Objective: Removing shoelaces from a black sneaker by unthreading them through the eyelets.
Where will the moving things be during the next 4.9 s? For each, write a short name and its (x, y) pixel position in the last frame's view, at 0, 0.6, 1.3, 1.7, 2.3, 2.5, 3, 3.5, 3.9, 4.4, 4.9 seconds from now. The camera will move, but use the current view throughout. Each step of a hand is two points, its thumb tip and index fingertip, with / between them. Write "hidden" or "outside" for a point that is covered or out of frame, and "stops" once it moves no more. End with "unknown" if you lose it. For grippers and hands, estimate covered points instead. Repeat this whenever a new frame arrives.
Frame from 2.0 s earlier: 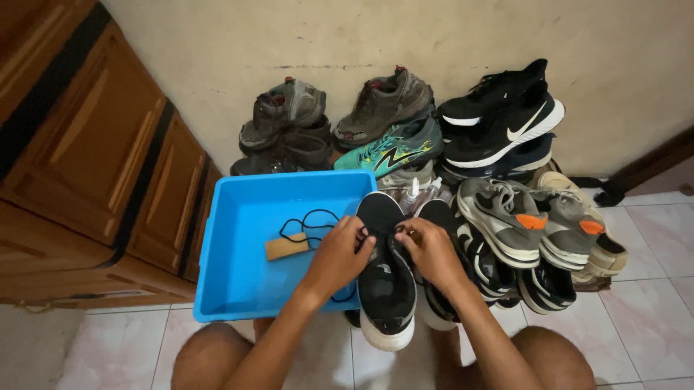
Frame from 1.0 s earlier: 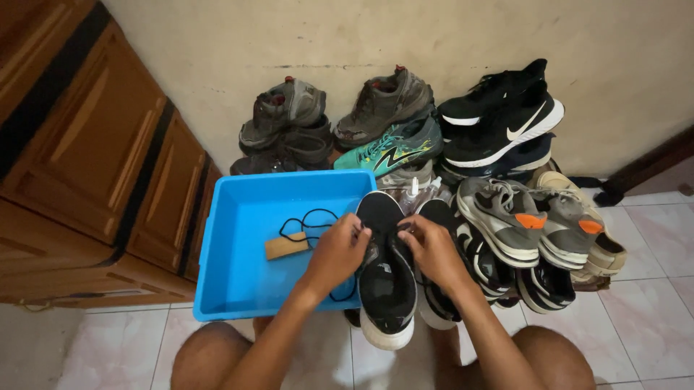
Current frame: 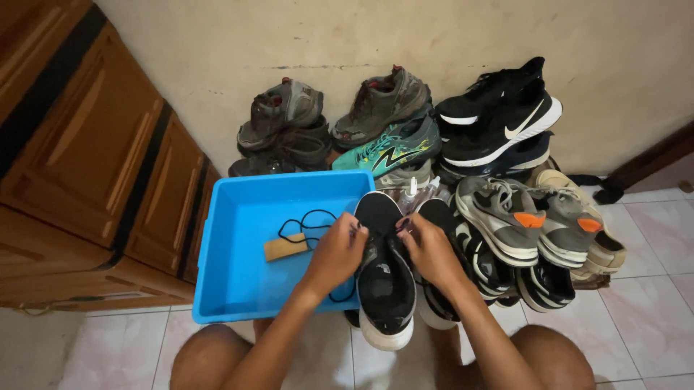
left hand: (361, 228)/(358, 235) (368, 239)/(362, 235) (355, 223)/(358, 235) (365, 236)/(361, 242) (359, 227)/(357, 233) (370, 233)/(362, 236) (369, 238)/(361, 235) (369, 241)/(366, 238) (360, 231)/(360, 241) (368, 232)/(364, 241) (369, 237)/(365, 240)

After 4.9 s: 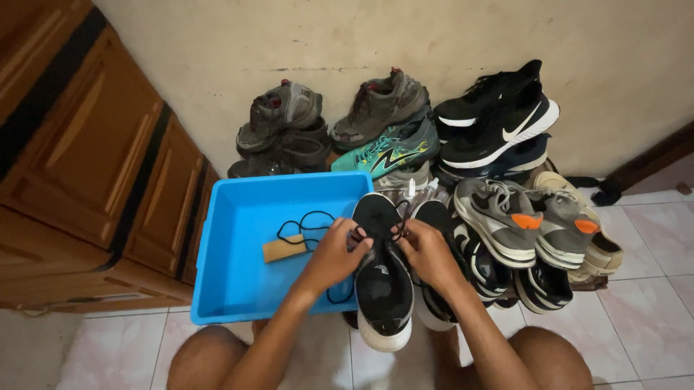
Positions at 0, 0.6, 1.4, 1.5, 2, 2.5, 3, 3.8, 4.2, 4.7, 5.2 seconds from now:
black shoelace: (398, 227) (401, 228) (402, 229) (403, 229) (403, 229) (405, 228) (407, 225) (413, 224) (415, 227) (410, 223) (409, 223)
left hand: (368, 238)/(363, 241) (364, 238)/(362, 242) (365, 236)/(362, 241) (365, 241)/(360, 242) (359, 233)/(358, 241) (356, 229)/(357, 239) (352, 226)/(356, 235) (358, 233)/(369, 229) (367, 241)/(370, 232) (375, 251)/(372, 236) (369, 240)/(370, 236)
right hand: (396, 245)/(398, 242) (400, 243)/(394, 237) (403, 240)/(397, 236) (402, 243)/(397, 241) (402, 240)/(398, 239) (402, 234)/(397, 231) (407, 233)/(399, 229) (421, 217)/(416, 218) (440, 210)/(433, 208) (471, 202)/(458, 205) (406, 240)/(411, 228)

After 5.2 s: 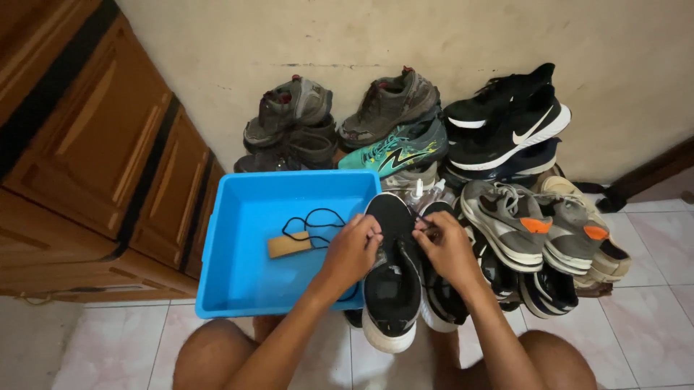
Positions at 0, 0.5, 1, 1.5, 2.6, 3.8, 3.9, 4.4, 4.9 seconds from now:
black shoelace: (418, 223) (413, 229) (395, 236) (396, 236) (392, 236) (385, 233) (388, 232) (412, 219) (420, 225)
left hand: (377, 238)/(378, 235) (370, 226)/(371, 230) (364, 222)/(367, 223) (375, 227)/(372, 223) (370, 223)/(371, 228) (376, 233)/(379, 234) (378, 234)/(380, 232) (386, 234)/(383, 232) (375, 225)/(376, 219)
right hand: (413, 239)/(419, 228) (410, 238)/(409, 235) (427, 223)/(437, 201) (406, 242)/(407, 238) (407, 249)/(402, 237) (384, 249)/(386, 245) (391, 237)/(390, 239) (423, 219)/(417, 228) (436, 216)/(429, 225)

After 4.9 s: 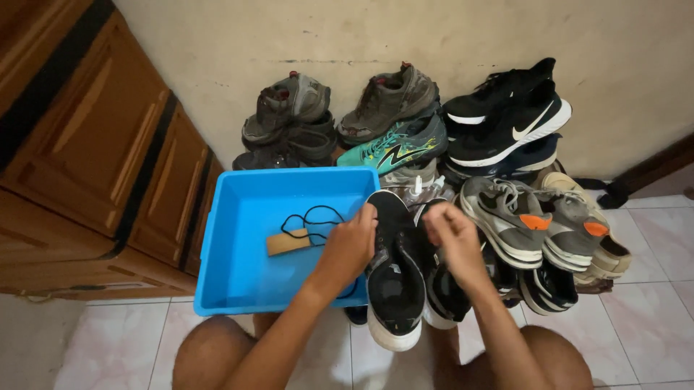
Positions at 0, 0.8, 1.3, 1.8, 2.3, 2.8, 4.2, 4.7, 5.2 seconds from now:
black sneaker with white sole: (394, 270) (393, 270) (394, 271) (394, 272) (393, 271) (394, 273) (425, 284) stops
black shoelace: (418, 222) (419, 210) (391, 223) (413, 217) (392, 214) (399, 221) (455, 230) (462, 224) (409, 203)
left hand: (372, 223)/(373, 217) (382, 234)/(381, 229) (375, 225)/(375, 222) (384, 233)/(380, 231) (378, 227)/(381, 223) (386, 236)/(382, 230) (407, 256)/(415, 238) (420, 249)/(422, 243) (400, 200)/(412, 205)
right hand: (433, 213)/(426, 222) (430, 207)/(417, 202) (395, 231)/(392, 231) (429, 207)/(414, 217) (395, 223)/(390, 215) (397, 223)/(396, 231) (471, 193)/(458, 209) (492, 188)/(485, 219) (424, 203)/(411, 207)

